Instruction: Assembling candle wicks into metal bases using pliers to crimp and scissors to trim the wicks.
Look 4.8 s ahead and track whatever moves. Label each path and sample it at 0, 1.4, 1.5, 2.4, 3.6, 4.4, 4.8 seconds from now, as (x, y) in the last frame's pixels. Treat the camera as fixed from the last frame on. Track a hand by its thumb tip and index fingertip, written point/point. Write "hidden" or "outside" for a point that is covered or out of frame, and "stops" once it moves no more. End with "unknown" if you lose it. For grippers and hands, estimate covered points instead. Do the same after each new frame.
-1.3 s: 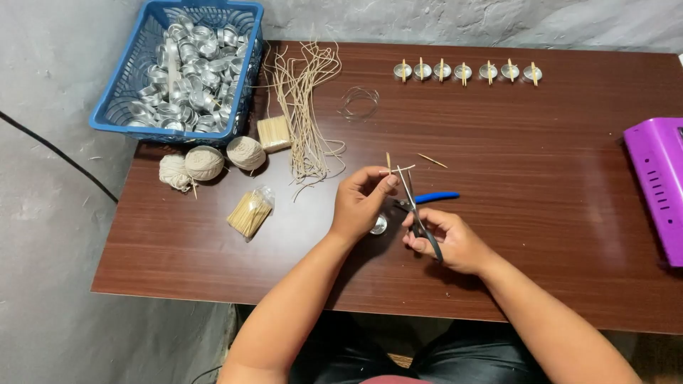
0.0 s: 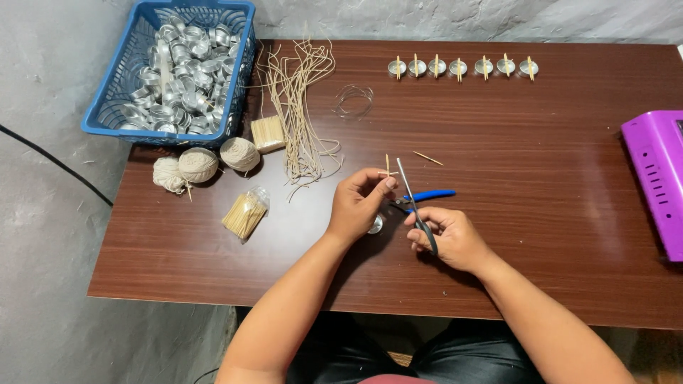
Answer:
black-handled scissors: (415, 212) (476, 185) (475, 185) (468, 187) (480, 193) stops
wooden stick holder with wick: (387, 172) (373, 223) stops
left hand: (394, 180)/(393, 176) (361, 228)/(356, 224) (362, 228)/(357, 223) (366, 217)/(361, 216) (380, 240)/(377, 214) stops
right hand: (407, 235)/(406, 223) (452, 199)/(462, 187) (452, 200)/(461, 188) (449, 202)/(457, 189) (453, 206)/(448, 198) (379, 227)/(379, 224) (379, 228)/(379, 224)

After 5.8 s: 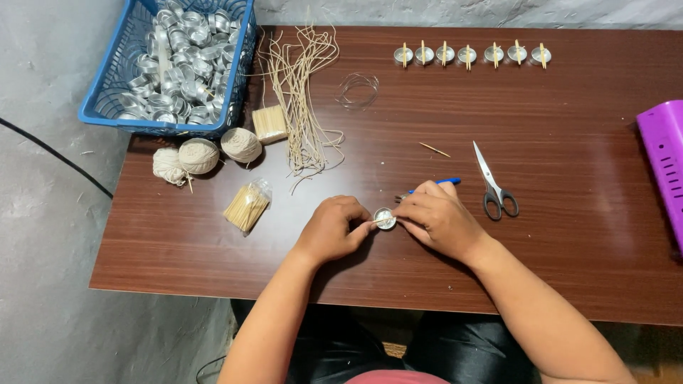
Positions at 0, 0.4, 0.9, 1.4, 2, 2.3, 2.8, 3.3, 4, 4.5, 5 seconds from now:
small round metal cup: (384, 219) (384, 219) (384, 219) (384, 219) (386, 221) (387, 222) (387, 221) (387, 222) (388, 221) (406, 200) (424, 106)
wooden stick holder with wick: (384, 220) (386, 216) (385, 219) (384, 218) (386, 221) (387, 222) (388, 222) (387, 223) (387, 223) (407, 201) (423, 108)
left hand: (373, 224)/(371, 223) (375, 218)/(378, 216) (371, 219)/(372, 222) (371, 223)/(374, 217) (369, 226)/(370, 224) (373, 229)/(370, 228) (372, 228)/(373, 227) (374, 230)/(372, 223) (375, 237)/(374, 216) (375, 236)/(375, 204) (378, 234)/(379, 201)
right hand: (399, 216)/(396, 216) (397, 217)/(399, 217) (395, 219)/(398, 214) (395, 217)/(395, 215) (399, 217)/(396, 219) (394, 228)/(393, 215) (394, 227)/(392, 215) (391, 234)/(392, 214) (387, 234)/(385, 207) (404, 213)/(405, 186) (424, 120)/(423, 94)

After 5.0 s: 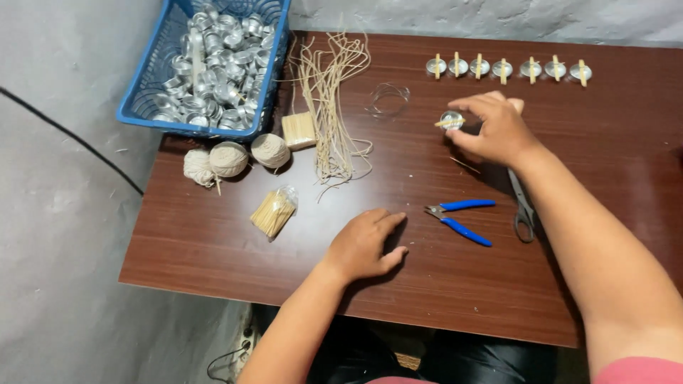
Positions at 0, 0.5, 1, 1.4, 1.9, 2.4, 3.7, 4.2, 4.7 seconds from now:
small round metal cup: (451, 121) (419, 58) (414, 66) stops
wooden stick holder with wick: (449, 122) (418, 59) (414, 67) stops
open clear bag of toothpicks: (273, 212) (273, 212) (273, 212) (273, 212) (273, 212) (273, 212) (278, 206) (364, 220) (416, 220)
left hand: (401, 250)/(403, 216) (405, 252)/(405, 217) (406, 252)/(406, 219) (405, 252)/(406, 220) (406, 253)/(407, 220) (406, 250)/(406, 218) (291, 205)/(275, 197) (380, 229)/(366, 203) (427, 231)/(425, 202)
right hand: (451, 134)/(451, 109) (416, 68)/(415, 46) (418, 72)/(408, 54) (410, 78)/(405, 49) (422, 71)/(401, 52) (456, 72)/(448, 35) (515, 170)/(521, 157) (462, 207)/(456, 193) (442, 214)/(436, 208)

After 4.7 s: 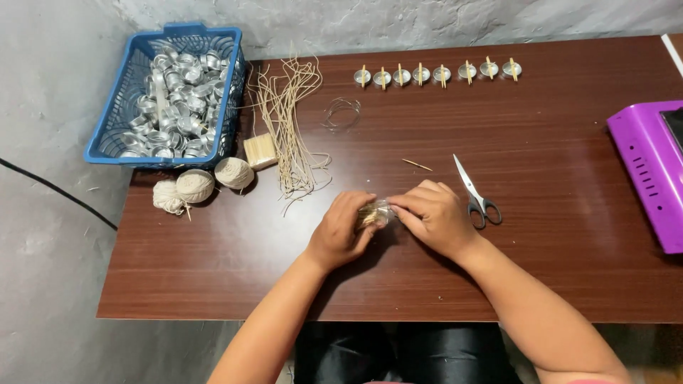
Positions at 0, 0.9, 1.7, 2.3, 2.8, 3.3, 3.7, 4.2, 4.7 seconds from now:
blue-handled pliers: (418, 212) (418, 212) (418, 212) (418, 212) (418, 212) (418, 212) (416, 212) (425, 199) (419, 206)
open clear bag of toothpicks: (371, 215) (372, 223) (344, 210) (266, 238) (263, 242) (263, 242) (263, 242) (263, 242) (246, 244)
pair of wooden toothpicks: hidden hidden (419, 185) (424, 183) (398, 223) (355, 194) (313, 192) (273, 217) (235, 241)
left hand: (382, 224)/(375, 197) (383, 231)/(378, 202) (352, 213)/(346, 189) (282, 236)/(256, 214) (396, 231)/(402, 228) (361, 198)/(364, 195) (314, 187)/(319, 190) (221, 197)/(223, 206) (251, 262)/(237, 240)
right hand: (394, 206)/(388, 202) (390, 215)/(384, 215) (441, 178)/(437, 184) (444, 175)/(441, 183) (402, 216)/(409, 221) (423, 187)/(418, 180) (415, 214)/(415, 187) (412, 209)/(417, 189) (409, 216)/(417, 196)

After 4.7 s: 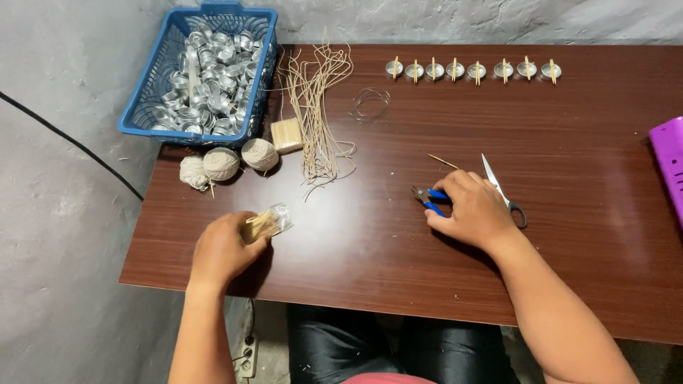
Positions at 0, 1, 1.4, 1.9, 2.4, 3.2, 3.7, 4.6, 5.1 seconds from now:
pair of wooden toothpicks: (253, 220) (334, 212) (329, 187) (337, 192) (354, 207) (371, 209) (363, 200) hidden hidden
short beige wick piece: hidden hidden hidden hidden hidden (383, 197) (376, 200) (365, 210) (365, 210)
bundle of beige wick strings: (317, 116) (317, 116) (317, 117) (324, 116) (326, 115) (333, 123) (327, 120) stops
left hand: (267, 242)/(255, 219) (335, 212)/(331, 215) (335, 181)/(333, 193) (345, 186)/(348, 186) (368, 198)/(370, 195) (372, 209)/(383, 183) (356, 189)/(366, 184) (291, 106)/(292, 106) (292, 96)/(296, 100)
right hand: (429, 210)/(438, 191) (422, 219)/(427, 195) (427, 217)/(435, 196) (513, 152)/(511, 155) (436, 184)/(439, 180) (394, 207)/(388, 204) (393, 211)/(388, 212) (394, 209)/(393, 202) (391, 212)/(392, 203)

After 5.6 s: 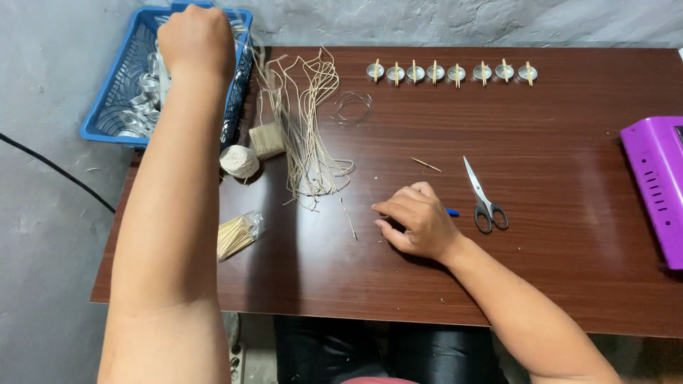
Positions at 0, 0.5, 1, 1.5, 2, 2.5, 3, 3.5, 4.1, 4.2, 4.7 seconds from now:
pair of wooden toothpicks: hidden hidden (197, 21) (332, 175) (204, 145) (193, 170) (310, 224) (379, 207) (369, 191) (367, 188) (381, 200)
long beige wick string: (264, 75) (273, 52) (332, 107) (407, 176) (369, 144) (358, 155) (340, 238) (392, 248) (385, 253) (384, 236) (401, 242)
left hand: (205, 48)/(212, 46) (200, 50)/(209, 44) (201, 1)/(212, 5) (319, 156)/(333, 156) (199, 148)/(217, 129) (192, 153)/(199, 144) (316, 182)/(332, 185) (394, 191)/(399, 166) (370, 194)/(387, 180) (370, 195)/(385, 192) (383, 205)/(393, 205)
right hand: (378, 219)/(376, 211) (377, 218)/(376, 210) (389, 205)/(389, 196) (443, 189)/(424, 201) (494, 165)/(485, 180) (485, 167)/(483, 165) (435, 205)/(414, 189) (405, 210)/(399, 218) (398, 213)/(392, 201) (405, 209)/(396, 209) (407, 197)/(396, 198)

